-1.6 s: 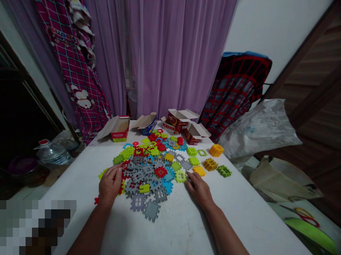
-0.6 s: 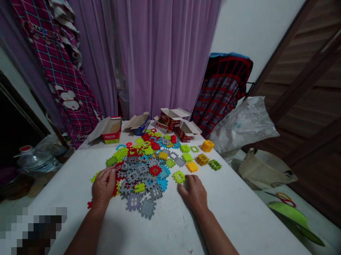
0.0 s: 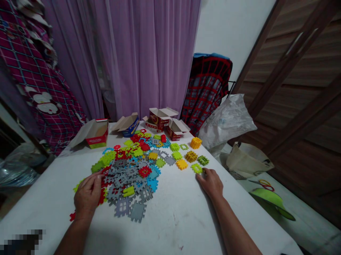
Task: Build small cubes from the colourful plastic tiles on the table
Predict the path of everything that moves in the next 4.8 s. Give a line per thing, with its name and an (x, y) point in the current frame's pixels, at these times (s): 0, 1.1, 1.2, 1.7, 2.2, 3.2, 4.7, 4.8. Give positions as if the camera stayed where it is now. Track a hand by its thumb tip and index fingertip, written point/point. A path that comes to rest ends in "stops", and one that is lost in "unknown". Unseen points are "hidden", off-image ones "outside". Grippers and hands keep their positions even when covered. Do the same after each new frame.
lime green frame tile: hidden hidden hidden hidden (138, 153) (155, 170) (172, 179) (172, 179)
right hand: (198, 173)/(202, 170) (198, 172)/(203, 168) (198, 172)/(203, 168) (191, 165)/(190, 161) (136, 155)/(142, 149) (160, 176)/(158, 166) (176, 185)/(179, 178) (175, 186)/(178, 178)

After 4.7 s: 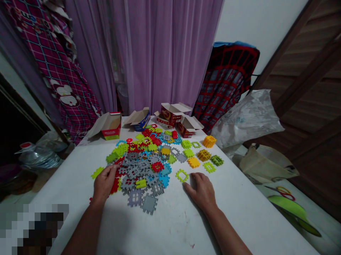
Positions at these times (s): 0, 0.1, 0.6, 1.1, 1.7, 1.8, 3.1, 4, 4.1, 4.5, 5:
lime green frame tile: (182, 176) (182, 176) (183, 175) (183, 175) (185, 174) (185, 175) (210, 167) stops
right hand: (187, 183)/(190, 176) (186, 183)/(188, 176) (186, 182)/(190, 176) (187, 182)/(190, 179) (187, 181)/(191, 178) (188, 181)/(191, 178) (212, 172)/(216, 172) (211, 172)/(215, 172) (211, 172)/(215, 173) (211, 172)/(215, 172) (208, 170)/(207, 170)

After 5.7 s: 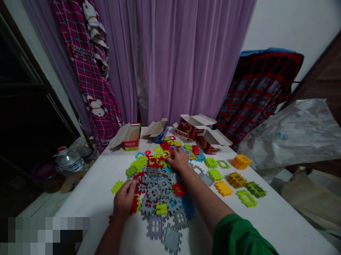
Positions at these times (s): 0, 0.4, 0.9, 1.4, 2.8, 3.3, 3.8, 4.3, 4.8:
lime green frame tile: hidden (169, 155) (191, 185) (193, 190) (246, 196) (245, 194) (246, 194) (246, 195) (247, 198)
right hand: (168, 157)/(172, 154) (166, 157)/(171, 153) (190, 191)/(193, 181) (193, 201)/(198, 194) (252, 205)/(257, 204) (251, 204)/(256, 203) (250, 204)/(257, 203) (248, 200)/(248, 197) (178, 168)/(175, 164)

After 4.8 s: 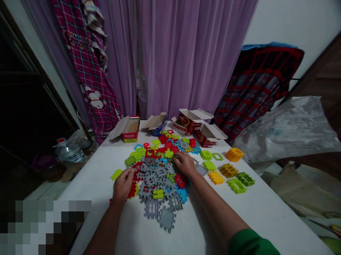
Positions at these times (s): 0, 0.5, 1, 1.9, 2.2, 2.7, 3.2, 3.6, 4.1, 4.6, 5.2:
lime green frame tile: hidden hidden hidden hidden (170, 171) (170, 168) (189, 173) (199, 188) (199, 187) (238, 186) (238, 185)
right hand: (175, 159)/(172, 156) (161, 152)/(161, 151) (149, 153)/(150, 152) (165, 156)/(164, 150) (193, 165)/(191, 164) (171, 176)/(171, 167) (189, 180)/(193, 174) (203, 197)/(206, 194) (202, 195)/(205, 193) (241, 194)/(245, 196) (243, 191)/(248, 194)

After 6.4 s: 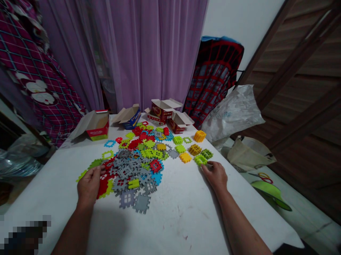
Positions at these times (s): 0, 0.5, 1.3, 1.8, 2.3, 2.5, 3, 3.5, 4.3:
lime green frame tile: hidden hidden (160, 156) (167, 159) (174, 170) (173, 169) (174, 167) (173, 166) (176, 166)
right hand: (202, 164)/(206, 164) (202, 164)/(207, 164) (162, 160)/(162, 157) (173, 163)/(171, 163) (177, 176)/(183, 174) (173, 174)/(179, 171) (173, 172)/(180, 170) (175, 173)/(181, 168) (179, 172)/(183, 170)

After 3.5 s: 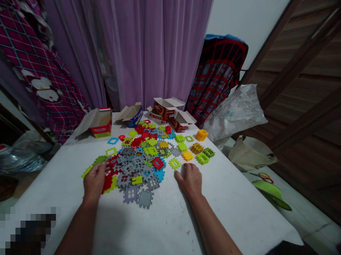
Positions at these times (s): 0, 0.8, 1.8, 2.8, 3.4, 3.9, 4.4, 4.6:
lime green frame tile: (175, 164) (178, 164) (202, 157) stops
lime green lattice tile: hidden hidden hidden (152, 152) (152, 151) (159, 150) (173, 165) (175, 165)
right hand: (177, 170)/(182, 165) (181, 170)/(185, 167) (205, 161)/(209, 162) (191, 165)/(189, 166) (152, 156)/(158, 156) (159, 156)/(163, 152) (183, 168)/(179, 160) (186, 166)/(182, 161)

